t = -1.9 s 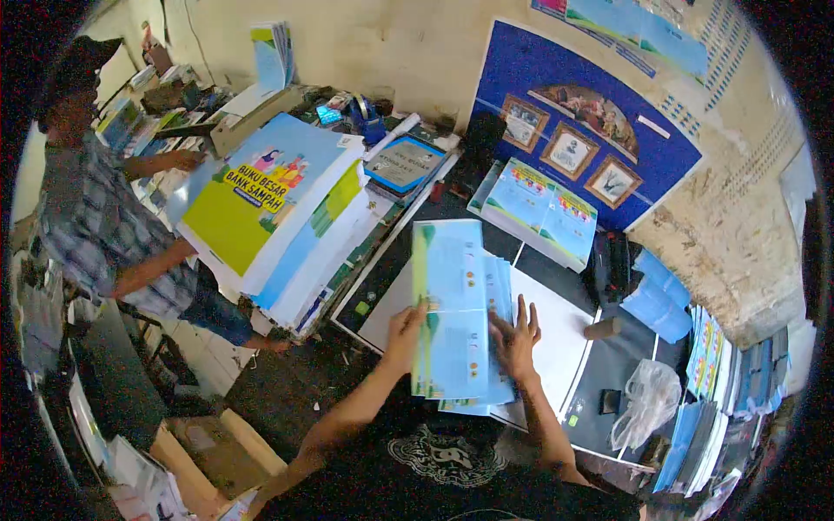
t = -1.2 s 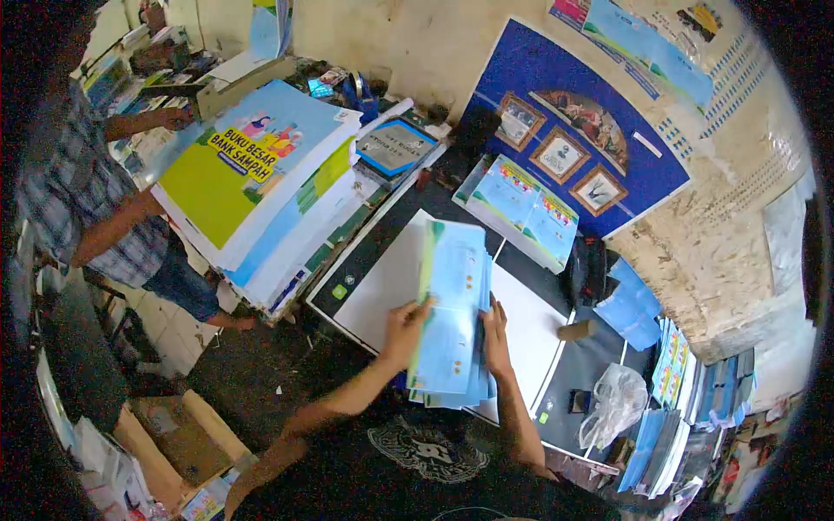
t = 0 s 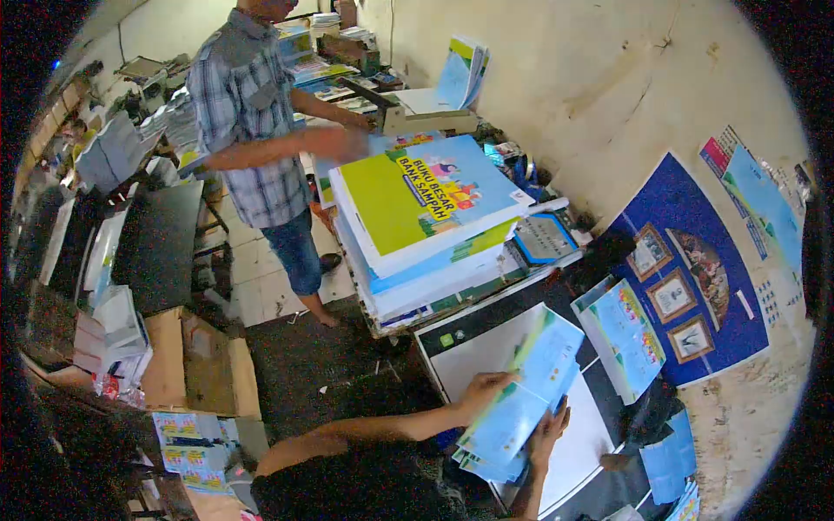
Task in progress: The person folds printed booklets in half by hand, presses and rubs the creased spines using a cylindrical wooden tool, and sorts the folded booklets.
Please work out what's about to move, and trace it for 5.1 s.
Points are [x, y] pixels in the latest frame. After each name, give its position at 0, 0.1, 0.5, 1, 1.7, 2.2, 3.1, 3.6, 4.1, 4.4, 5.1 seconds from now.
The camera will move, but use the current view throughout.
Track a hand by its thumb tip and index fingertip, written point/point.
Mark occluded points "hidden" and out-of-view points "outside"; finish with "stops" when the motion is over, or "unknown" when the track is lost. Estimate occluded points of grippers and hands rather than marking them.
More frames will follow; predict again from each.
bunch of folded light-blue printed booklets: [521, 397] [522, 407] [524, 403] [522, 394] [520, 390] [524, 406] [524, 394] [522, 402] [513, 380] [561, 378] [533, 394]
left hand: [514, 380]/[518, 382] [525, 389]/[529, 393] [523, 384]/[527, 393] [514, 375]/[516, 384] [500, 361]/[506, 373] [525, 385]/[529, 384] [499, 370]/[500, 373] [508, 401]/[497, 367] [502, 399]/[500, 369] [491, 400]/[489, 370] [528, 411]/[550, 391]
right hand: [539, 414]/[552, 400] [548, 412]/[561, 399] [542, 412]/[557, 397] [544, 412]/[556, 399] [545, 412]/[562, 397] [555, 414]/[555, 404] [543, 418]/[567, 402] [568, 431]/[561, 423] [512, 401]/[525, 383] [571, 410]/[595, 377] [534, 433]/[566, 408]

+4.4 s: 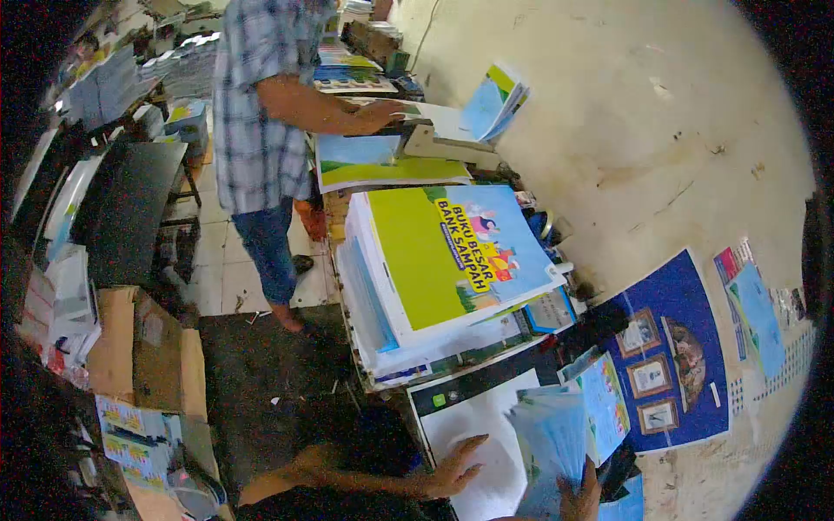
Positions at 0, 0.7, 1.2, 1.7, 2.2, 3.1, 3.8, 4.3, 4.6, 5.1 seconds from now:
bunch of folded light-blue printed booklets: [553, 453] [516, 459] [519, 467] [519, 472] [518, 478] [529, 486] [516, 482] [519, 481] [511, 476] [556, 461]
left hand: [482, 467]/[483, 438] [509, 474]/[533, 459] [505, 488]/[540, 462] [499, 483]/[530, 457] [498, 479]/[521, 453] [516, 490]/[540, 471] [484, 476]/[507, 424] [482, 465]/[503, 425] [466, 455]/[481, 429] [530, 450]/[523, 445]
right hand: [559, 482]/[585, 455] [512, 495]/[545, 475] [517, 507]/[551, 482] [528, 517]/[550, 506] [566, 512]/[571, 501] outside/[574, 506] outside/[547, 512] [537, 520]/[563, 503] [526, 516]/[537, 509] [538, 514]/[555, 513]

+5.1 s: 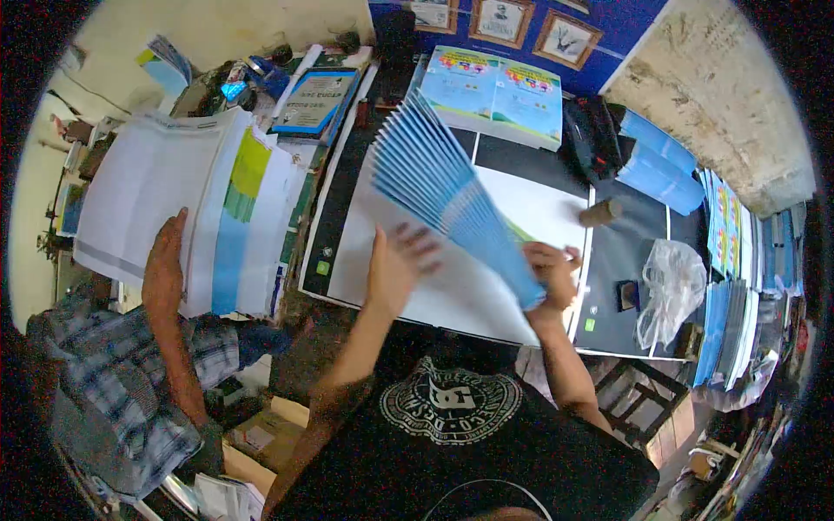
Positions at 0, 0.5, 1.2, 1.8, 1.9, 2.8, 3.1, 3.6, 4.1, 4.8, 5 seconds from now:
bunch of folded light-blue printed booklets: [456, 206] [463, 217] [452, 259] [451, 264] [451, 262] [458, 270] [457, 267] [457, 267] [453, 267] stops
left hand: [401, 232]/[411, 224] [419, 271]/[417, 221] [435, 280]/[440, 245] [430, 283]/[432, 258] [432, 276]/[432, 249] [434, 279]/[436, 264] [460, 282]/[462, 260] [456, 276]/[462, 262] [457, 278]/[457, 266] [466, 284]/[463, 275] [459, 278]/[454, 273]
right hand: [513, 272]/[526, 258] [475, 321]/[483, 279] [458, 279]/[466, 241] [464, 277]/[466, 262] [454, 273]/[461, 254] [490, 287]/[500, 276] [488, 284]/[498, 271] [500, 286]/[501, 278] [513, 285]/[517, 268] [536, 293]/[538, 282] [546, 285]/[545, 276]

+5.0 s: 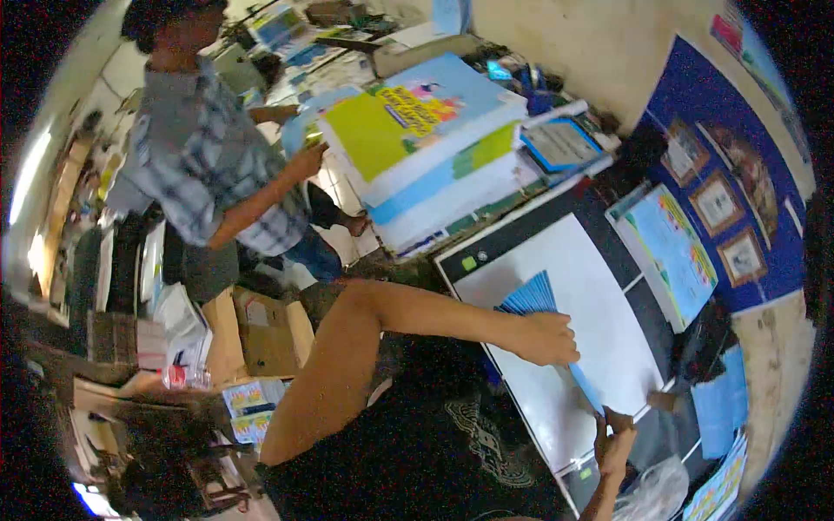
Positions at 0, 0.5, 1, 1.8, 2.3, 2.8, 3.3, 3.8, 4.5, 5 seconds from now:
bunch of folded light-blue printed booklets: [558, 345] [558, 346] [560, 351] [556, 351] [570, 360] [581, 360] [576, 361] [571, 360] [559, 372] [578, 378]
left hand: [559, 361]/[559, 355] [559, 365]/[559, 358] [541, 335]/[539, 325] [515, 316]/[519, 310] [514, 312]/[536, 287] [529, 327]/[534, 281] [519, 321]/[526, 280] [500, 314]/[505, 291] [612, 325]/[625, 299] [600, 346]/[618, 320]
right hand: [600, 418]/[604, 411] [601, 414]/[606, 409] [612, 421]/[616, 416] [604, 417]/[609, 411] [605, 414]/[620, 405] [600, 407]/[630, 405] [599, 412]/[629, 405] [600, 412]/[625, 406] [602, 401]/[614, 402] [615, 367]/[657, 326]

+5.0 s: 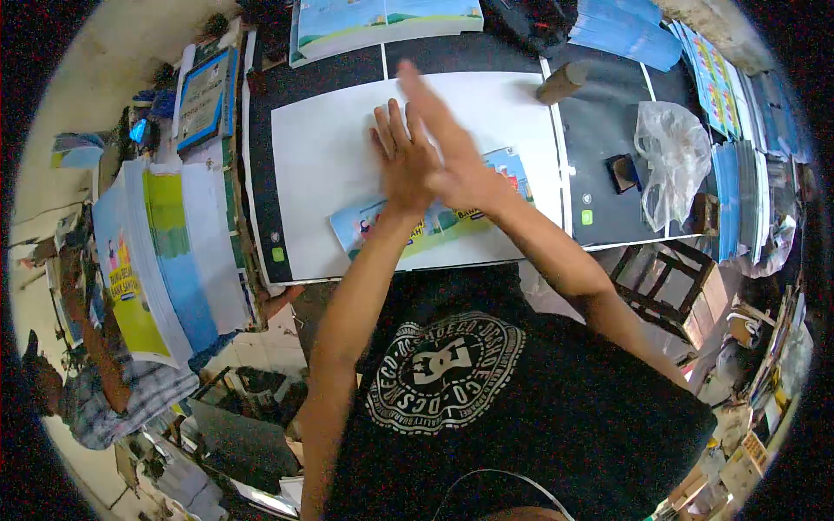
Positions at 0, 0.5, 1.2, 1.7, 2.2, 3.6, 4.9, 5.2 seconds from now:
bunch of folded light-blue printed booklets: [437, 208] [426, 213] [428, 209] [432, 209] [434, 203] [439, 199] [447, 197] [461, 93]
left hand: [431, 140]/[407, 105] [423, 138]/[406, 106] [336, 158]/[313, 139] [307, 166]/[292, 153] [268, 201]/[270, 184] [364, 232]/[314, 209] [366, 240]/[323, 217] [346, 242]/[315, 226]
right hand: [417, 187]/[406, 78] [443, 148]/[444, 81] [448, 135]/[447, 77] [445, 220]/[425, 172] [441, 224]/[423, 192] [526, 208]/[557, 162] [452, 223]/[444, 211] [533, 129]/[535, 107]

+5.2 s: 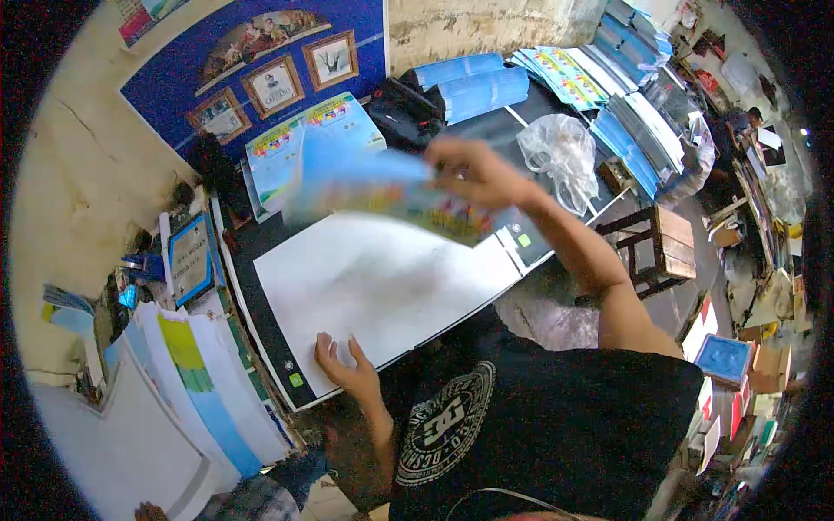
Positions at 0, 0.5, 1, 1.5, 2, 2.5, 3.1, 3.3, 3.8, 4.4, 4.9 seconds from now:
bunch of folded light-blue printed booklets: [388, 189] [472, 42] [488, 85] [483, 85] stops
left hand: [350, 340]/[321, 334] [352, 337]/[325, 332] [360, 326]/[333, 322] [361, 324]/[336, 322] [363, 321]/[338, 319] [366, 322]/[339, 319] [359, 320]/[336, 318] [358, 322]/[335, 319] [357, 333]/[335, 328] [361, 331]/[345, 326] [361, 332]/[346, 327]
right hand: [434, 186]/[430, 174] [498, 27]/[500, 26] [498, 70]/[500, 79] [486, 63]/[522, 74] [488, 57]/[513, 64] [498, 64]/[521, 72] outside outside [318, 179]/[311, 158] [319, 168]/[314, 157] [319, 166]/[316, 158]

